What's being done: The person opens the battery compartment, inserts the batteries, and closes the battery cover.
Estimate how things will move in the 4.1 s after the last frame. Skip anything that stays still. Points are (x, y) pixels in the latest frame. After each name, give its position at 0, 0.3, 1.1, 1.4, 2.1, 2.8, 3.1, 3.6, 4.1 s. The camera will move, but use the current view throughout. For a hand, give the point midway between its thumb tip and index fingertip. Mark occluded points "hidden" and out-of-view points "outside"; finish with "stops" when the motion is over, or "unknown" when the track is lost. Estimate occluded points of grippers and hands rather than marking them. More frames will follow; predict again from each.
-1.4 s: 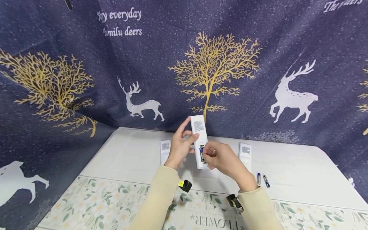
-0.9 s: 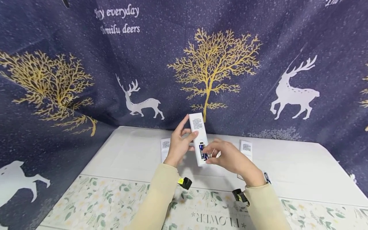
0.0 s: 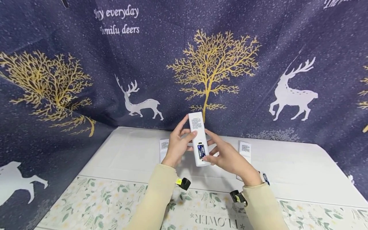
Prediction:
white battery cover: hidden hidden (214, 158) (214, 158) (214, 155) (214, 159) (213, 161) (214, 152) (212, 145)
right hand: (204, 145) (204, 144) (212, 136) (213, 141) (213, 155) (213, 160) (214, 159) (215, 149) (213, 141)

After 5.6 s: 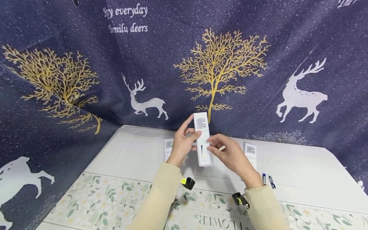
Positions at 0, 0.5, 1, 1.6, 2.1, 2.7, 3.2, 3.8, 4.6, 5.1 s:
white remote control: (203, 139) (203, 139) (203, 141) (204, 140) (205, 140) (205, 140) (205, 140) (207, 141) (206, 142) (206, 146)
left hand: (196, 123) (196, 123) (197, 124) (197, 123) (198, 124) (198, 124) (198, 124) (199, 124) (199, 126) (199, 130)
right hand: (207, 146) (207, 147) (206, 149) (210, 136) (208, 137) (208, 137) (209, 137) (212, 135) (211, 138) (210, 143)

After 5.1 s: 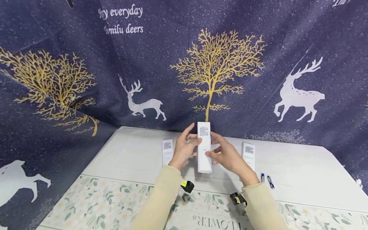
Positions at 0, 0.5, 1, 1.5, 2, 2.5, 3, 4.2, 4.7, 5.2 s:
white remote control: (204, 147) (204, 149) (206, 153) (206, 157) (207, 160) stops
white battery cover: (205, 158) (205, 161) (206, 164) (206, 167) stops
left hand: (197, 131) (197, 133) (198, 140) (199, 144) (200, 147) (199, 147) (200, 149) (199, 146) (201, 144) (204, 142)
right hand: (208, 143) (208, 145) (208, 149) (208, 153) (208, 156) (208, 157) (207, 157) (208, 157) (210, 153) (216, 150)

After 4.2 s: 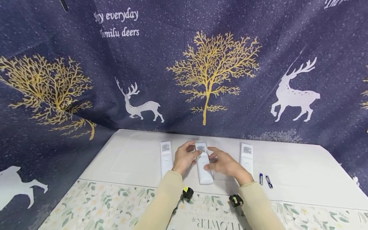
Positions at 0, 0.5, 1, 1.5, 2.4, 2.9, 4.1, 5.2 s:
left hand: (198, 147) (199, 146) (202, 143) (214, 140) (234, 142) (240, 147) (240, 151) (232, 140)
right hand: (206, 158) (208, 155) (214, 151) (226, 149) (246, 148) (252, 152) (249, 158) (240, 152)

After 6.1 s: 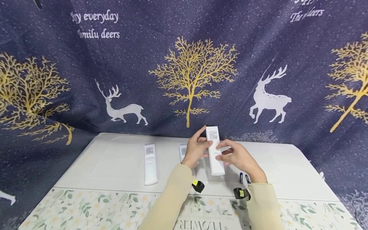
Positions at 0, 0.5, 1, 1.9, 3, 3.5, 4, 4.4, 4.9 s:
white remote control: (215, 151) (212, 149) (209, 149) stops
white battery cover: (217, 161) (213, 160) (210, 160) (207, 158) (230, 148) (247, 154) (249, 160) (251, 165) (252, 167)
left hand: (208, 133) (205, 131) (203, 131) (199, 130) stops
right hand: (216, 154) (213, 156) (211, 156) (210, 154) (231, 142) (247, 149) (250, 153) (253, 159) (254, 164)

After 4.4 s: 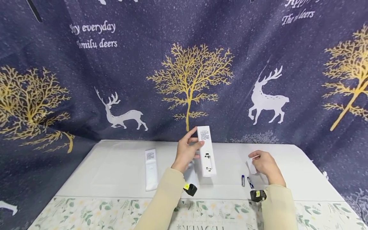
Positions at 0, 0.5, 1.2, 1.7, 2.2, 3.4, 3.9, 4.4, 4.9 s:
right hand: (253, 160) (255, 165) (255, 161) (252, 161) (251, 158) (248, 169) (245, 173) (242, 177) (243, 178)

